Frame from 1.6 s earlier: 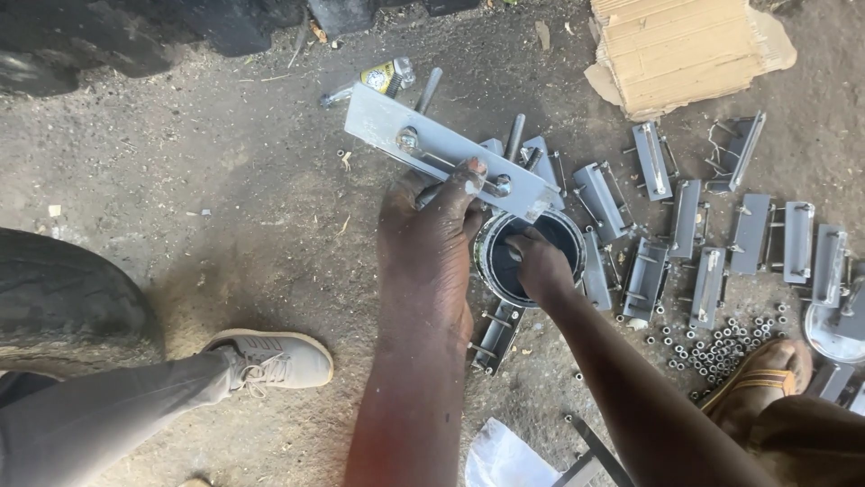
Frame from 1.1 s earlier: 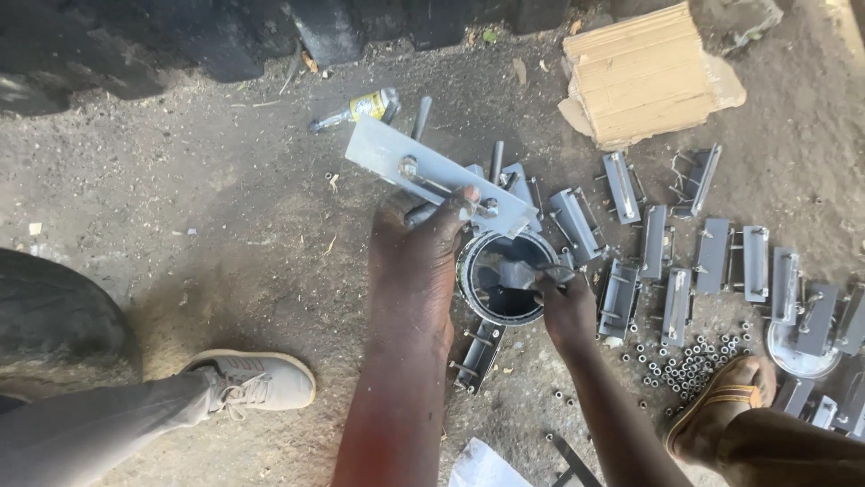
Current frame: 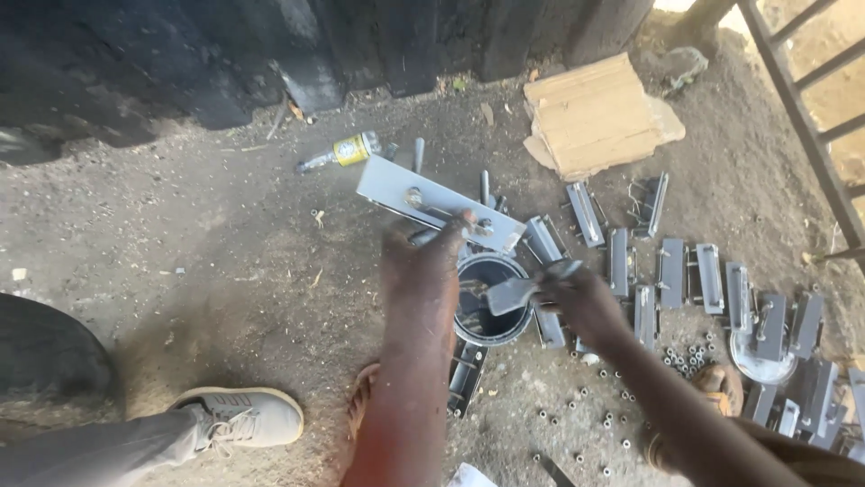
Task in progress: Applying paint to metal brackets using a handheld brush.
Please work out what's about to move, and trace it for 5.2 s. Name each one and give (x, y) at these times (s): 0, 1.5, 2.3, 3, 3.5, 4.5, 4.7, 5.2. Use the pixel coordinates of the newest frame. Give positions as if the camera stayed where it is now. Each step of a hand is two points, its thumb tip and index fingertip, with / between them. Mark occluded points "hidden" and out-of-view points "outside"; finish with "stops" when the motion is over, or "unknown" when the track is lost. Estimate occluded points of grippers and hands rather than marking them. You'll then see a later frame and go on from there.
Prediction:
gray metal angle bracket with bolts: (439, 206) (469, 220) (478, 220) (471, 220) (484, 211) (521, 268) (523, 273) (527, 275)
gray paint-covered paintbrush: (530, 287) (607, 240) (622, 229) (618, 230) (654, 211) (693, 198) (671, 213) (668, 222)
left hand: (477, 206)/(413, 221) (504, 213)/(463, 239) (513, 211)/(477, 238) (504, 206)/(469, 236) (517, 217)/(472, 216) (529, 297)/(502, 270) (530, 299)/(503, 278) (530, 302)/(512, 269)
right hand: (540, 282)/(539, 273) (621, 248)/(615, 230) (634, 236)/(626, 222) (628, 237)/(621, 222) (668, 214)/(653, 205) (698, 198)/(685, 199) (683, 212)/(677, 213) (678, 214)/(662, 229)

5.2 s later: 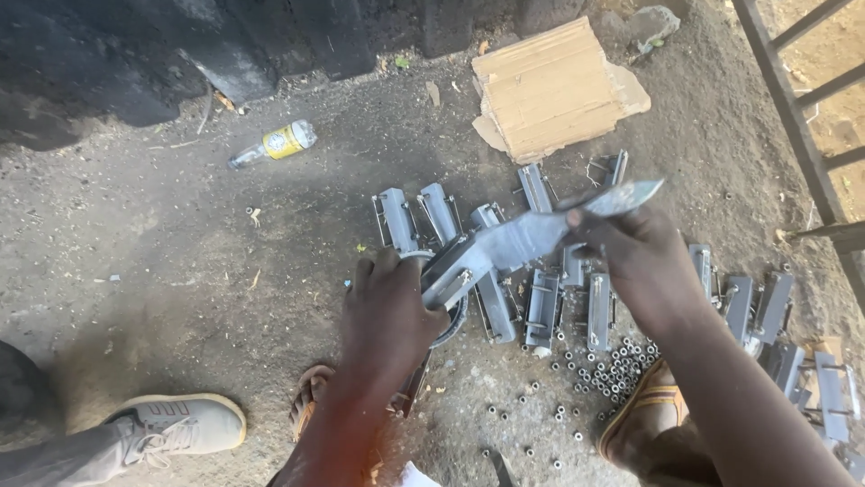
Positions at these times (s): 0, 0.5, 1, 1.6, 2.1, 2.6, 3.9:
gray metal angle bracket with bolts: (437, 281) (448, 288) (461, 278) (457, 268) (452, 284) (462, 287) (383, 239)
gray paint-covered paintbrush: (565, 225) (572, 238) (603, 216) (623, 206) (601, 198) (564, 217) (569, 214)
left hand: (439, 312)/(421, 276) (438, 326)/(434, 280) (436, 322)/(441, 268) (449, 307)/(430, 261) (462, 292)/(414, 275) (473, 299)/(443, 284) (375, 235)/(394, 253)
right hand: (575, 216)/(560, 232) (579, 214)/(576, 228) (621, 194)/(601, 207) (635, 188)/(616, 198) (612, 190)/(612, 192) (574, 209)/(570, 211) (585, 215)/(574, 198)

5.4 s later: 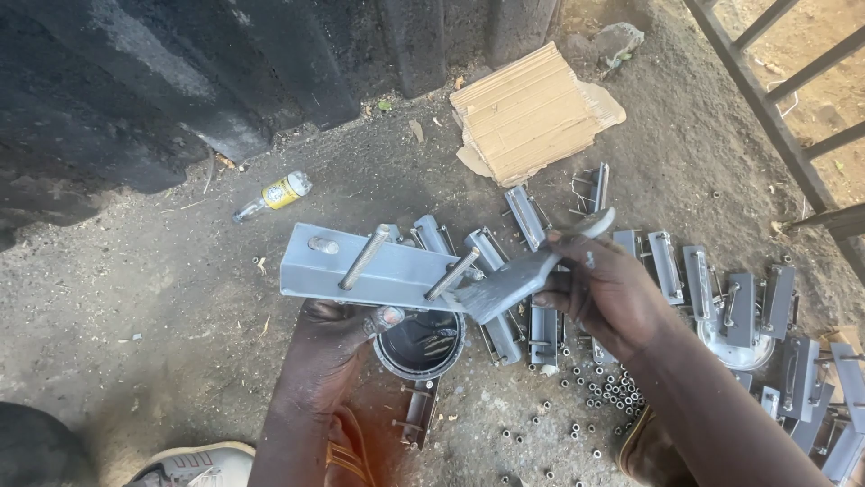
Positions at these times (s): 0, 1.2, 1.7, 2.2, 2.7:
gray metal angle bracket with bolts: (374, 269) (376, 267) (359, 278) (350, 279) (340, 268)
left hand: (400, 313)/(383, 248) (398, 312)/(381, 255) (373, 315)/(365, 255) (362, 317)/(353, 255) (356, 305)/(346, 255)
right hand: (550, 241)/(551, 225) (557, 243)/(547, 253) (544, 246)/(534, 257) (546, 251)/(539, 252) (558, 235)/(554, 243)

